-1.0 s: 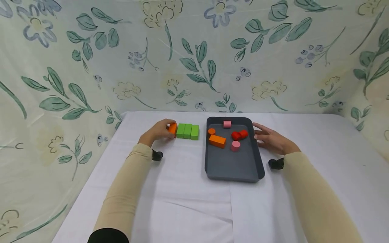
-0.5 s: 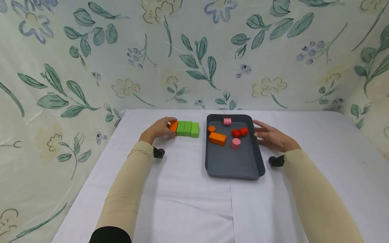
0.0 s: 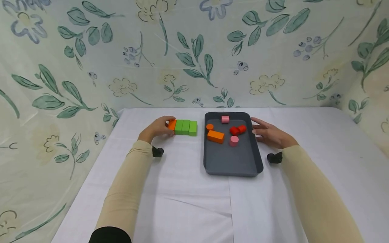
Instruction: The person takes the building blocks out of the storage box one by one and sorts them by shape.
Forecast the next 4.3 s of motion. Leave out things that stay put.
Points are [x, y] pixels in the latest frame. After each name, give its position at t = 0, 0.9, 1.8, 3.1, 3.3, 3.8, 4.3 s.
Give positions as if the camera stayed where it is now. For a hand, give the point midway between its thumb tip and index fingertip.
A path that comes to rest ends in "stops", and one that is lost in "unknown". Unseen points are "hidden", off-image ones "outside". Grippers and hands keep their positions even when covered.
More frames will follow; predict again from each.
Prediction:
orange rectangular block: [216, 136] [216, 136] [221, 141] [221, 135] [219, 133] [192, 118] [162, 114]
left hand: [177, 126] [219, 127] [226, 141] [226, 135] [225, 132] [197, 119] [168, 115]

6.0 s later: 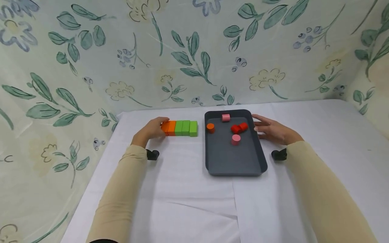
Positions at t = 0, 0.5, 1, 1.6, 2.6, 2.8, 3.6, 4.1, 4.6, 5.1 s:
orange cylinder block: [210, 128] [210, 128] [210, 128] [213, 130] [213, 130] [213, 130] [204, 118] [186, 126] [190, 137] [192, 143]
left hand: [169, 127] [190, 112] [215, 128] [219, 130] [216, 128] [216, 128] [207, 117] [190, 125] [194, 137] [196, 142]

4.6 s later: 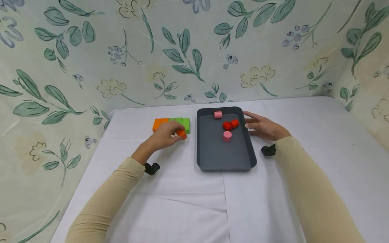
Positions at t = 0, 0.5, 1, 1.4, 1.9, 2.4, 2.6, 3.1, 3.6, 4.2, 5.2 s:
pink cylinder block: [227, 136] [227, 136] [227, 136] [227, 136] [227, 136] [227, 136] [227, 136] [227, 136] [228, 136] [220, 127] [171, 135]
left hand: [186, 134] [188, 139] [188, 139] [189, 139] [195, 127] [222, 123] [232, 129] [232, 133] [232, 137] [225, 128] [177, 137]

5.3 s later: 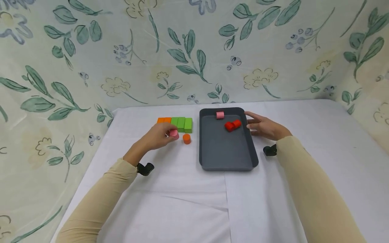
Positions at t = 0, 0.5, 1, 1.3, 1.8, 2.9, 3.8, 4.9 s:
pink cylinder block: [220, 115] [220, 115] [220, 115] [220, 115] [220, 115] [220, 115] [221, 115] [227, 118]
left hand: [180, 136] [182, 138] [183, 140] [183, 140] [183, 137] [222, 109] [223, 118] [230, 118]

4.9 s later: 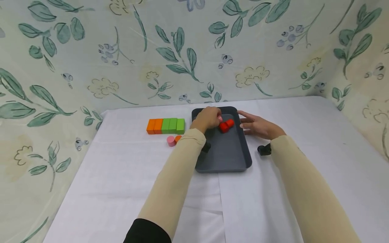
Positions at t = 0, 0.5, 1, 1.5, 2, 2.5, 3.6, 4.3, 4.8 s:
pink cylinder block: [219, 118] [211, 108] [179, 119] [153, 131] [155, 140] [160, 140] stops
left hand: [222, 118] [217, 105] [184, 118] [157, 129] [160, 140] [164, 139] [163, 135] [190, 122] [218, 118]

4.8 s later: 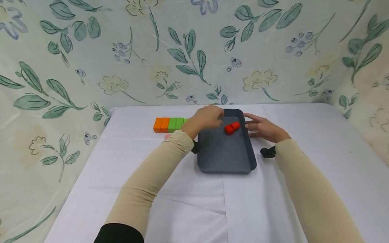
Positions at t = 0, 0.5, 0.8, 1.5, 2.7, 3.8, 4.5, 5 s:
red cylinder block: [229, 130] [230, 131] [232, 127] [228, 121] [159, 140] [163, 140] stops
left hand: [225, 119] [231, 124] [236, 130] [231, 121] [163, 141] [174, 128] [223, 118] [241, 121]

